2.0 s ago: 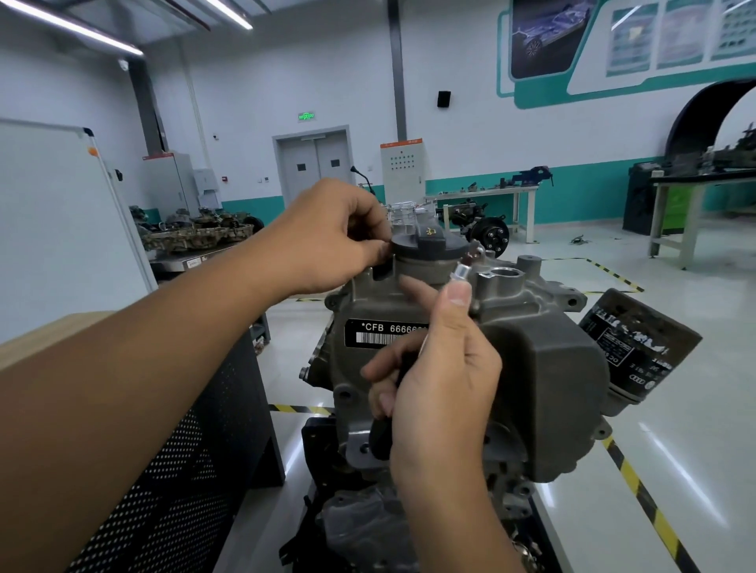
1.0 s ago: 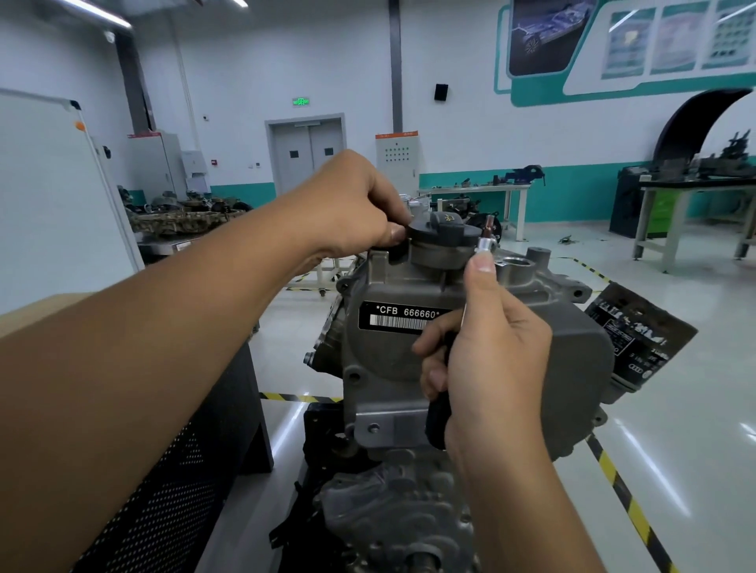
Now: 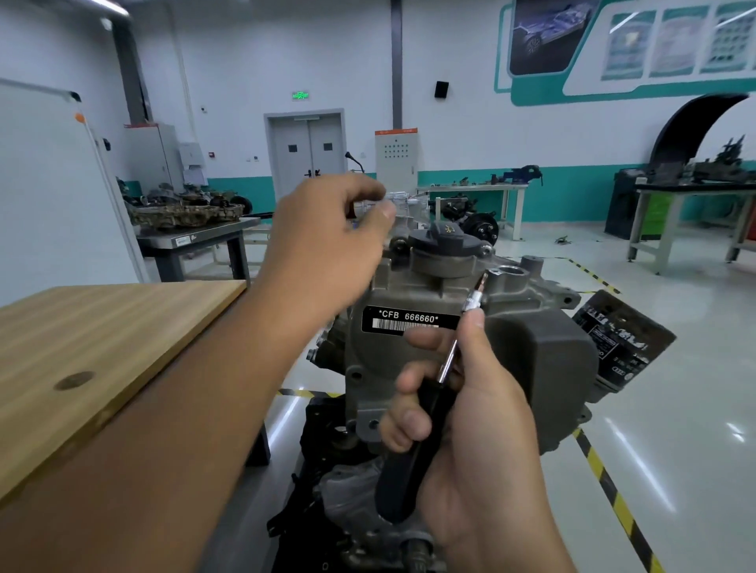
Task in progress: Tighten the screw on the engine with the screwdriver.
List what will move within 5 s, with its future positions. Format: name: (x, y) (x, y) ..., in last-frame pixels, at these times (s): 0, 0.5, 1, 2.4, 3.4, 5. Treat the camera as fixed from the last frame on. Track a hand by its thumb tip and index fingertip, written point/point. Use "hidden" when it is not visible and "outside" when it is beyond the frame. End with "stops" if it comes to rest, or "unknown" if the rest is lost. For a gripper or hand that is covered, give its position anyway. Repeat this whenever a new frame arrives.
black-handled screwdriver: (435, 396) (433, 360) (491, 316) (525, 313) (503, 321) hidden
left hand: (391, 204)/(394, 189) (452, 375)/(486, 376) (497, 323)/(523, 307) (529, 290)/(564, 314) (512, 314)/(549, 361) unknown
right hand: (473, 304)/(404, 333) (575, 301)/(529, 288) (464, 269)/(487, 290) (482, 262)/(522, 281) (480, 268)/(513, 312) unknown

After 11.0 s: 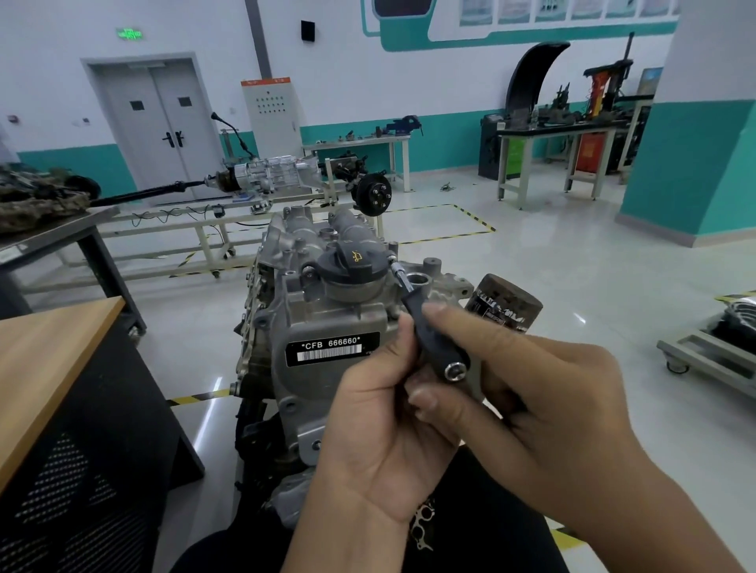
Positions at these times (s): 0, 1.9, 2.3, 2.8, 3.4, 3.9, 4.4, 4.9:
black-handled screwdriver: (425, 321) (320, 364) (336, 372) (343, 367) (342, 365) (344, 370) (338, 366) (332, 368)
left hand: (424, 319)/(463, 311) (294, 261)/(311, 251) (299, 271)/(316, 247) (308, 271)/(318, 248) (308, 268)/(316, 249) stops
right hand: (415, 388)/(424, 309) (299, 431)/(324, 412) (308, 420)/(336, 394) (317, 407)/(345, 389) (324, 402)/(351, 382) (334, 400)/(359, 378) (335, 389)/(355, 377) (322, 394)/(342, 383)

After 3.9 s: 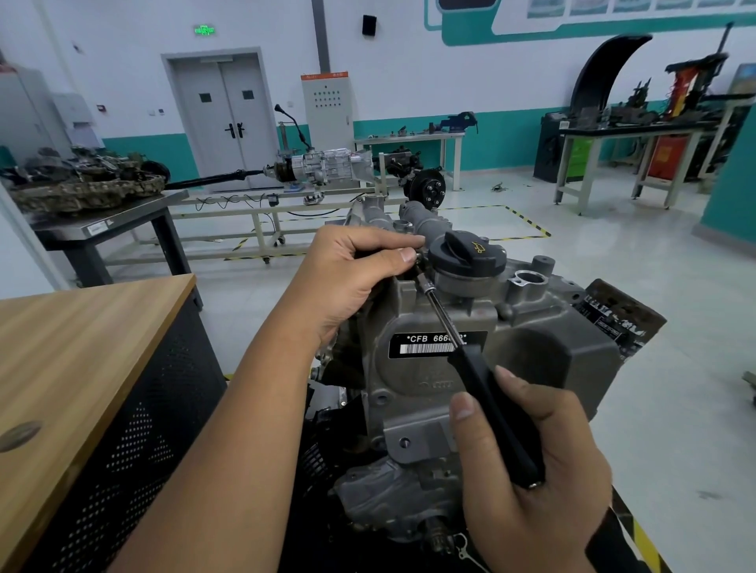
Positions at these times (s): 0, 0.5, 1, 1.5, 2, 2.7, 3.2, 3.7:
black-handled screwdriver: (472, 369) (472, 364) (465, 365) (455, 351) (441, 359) (462, 358) (452, 365) (456, 358)
left hand: (413, 257)/(422, 237) (415, 256)/(422, 238) (411, 252)/(419, 238) (411, 253)/(423, 239) (410, 260)/(424, 237) (435, 331)/(462, 363) (486, 316)/(474, 356) (470, 308)/(481, 334)
right hand: (462, 400)/(488, 379) (471, 389)/(489, 378) (456, 393)/(475, 384) (426, 379)/(461, 376) (408, 405)/(439, 412) (501, 346)/(458, 436) (420, 470)/(476, 499) (434, 447)/(498, 457)

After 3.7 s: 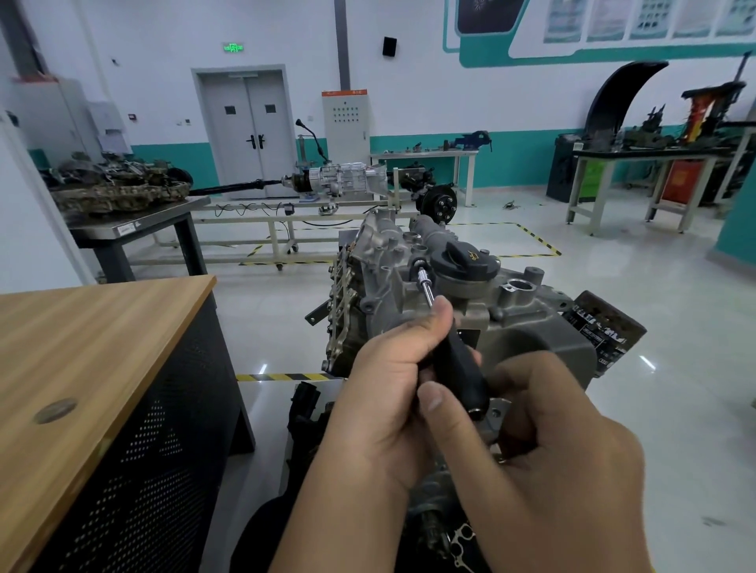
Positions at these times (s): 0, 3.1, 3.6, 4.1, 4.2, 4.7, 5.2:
black-handled screwdriver: (446, 340) (464, 326) (459, 326) (451, 333) (450, 336) (465, 326) (458, 337)
left hand: (460, 302)/(471, 326) (459, 323)/(486, 320) (464, 305)/(471, 317) (480, 307)/(475, 321) (472, 306)/(478, 317) (475, 304)/(491, 321) (484, 313)/(458, 331)

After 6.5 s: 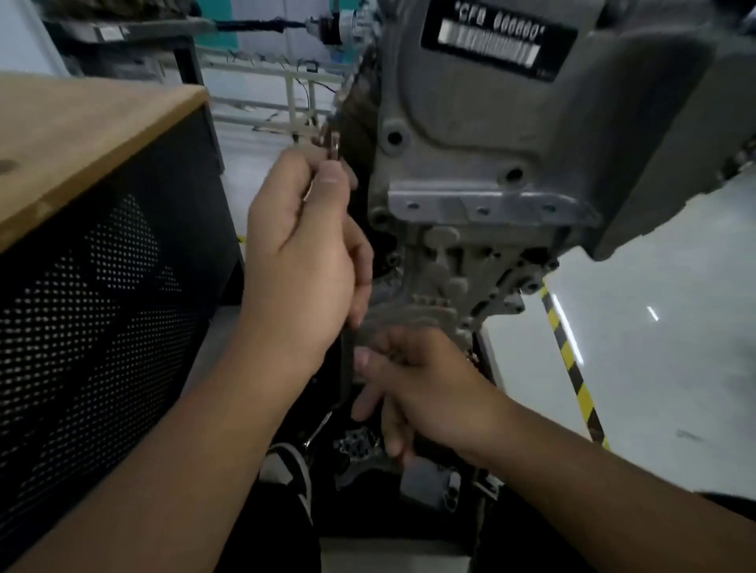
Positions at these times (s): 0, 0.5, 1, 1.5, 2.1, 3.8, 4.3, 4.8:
black-handled screwdriver: (340, 278) (385, 442) (365, 409) (345, 378) (357, 370) (401, 351) hidden hidden
dark metal screw: hidden (381, 327) (367, 299) hidden hidden hidden hidden hidden
left hand: (330, 169)/(354, 198) (386, 339)/(404, 350) (372, 305)/(395, 320) (352, 302)/(353, 305) (330, 264)/(340, 264) (397, 260)/(394, 263) unknown
right hand: (357, 355)/(369, 374) (417, 323)/(405, 334) (389, 300)/(386, 294) (358, 326)/(351, 323) (323, 380)/(340, 362) (380, 339)/(375, 345) unknown

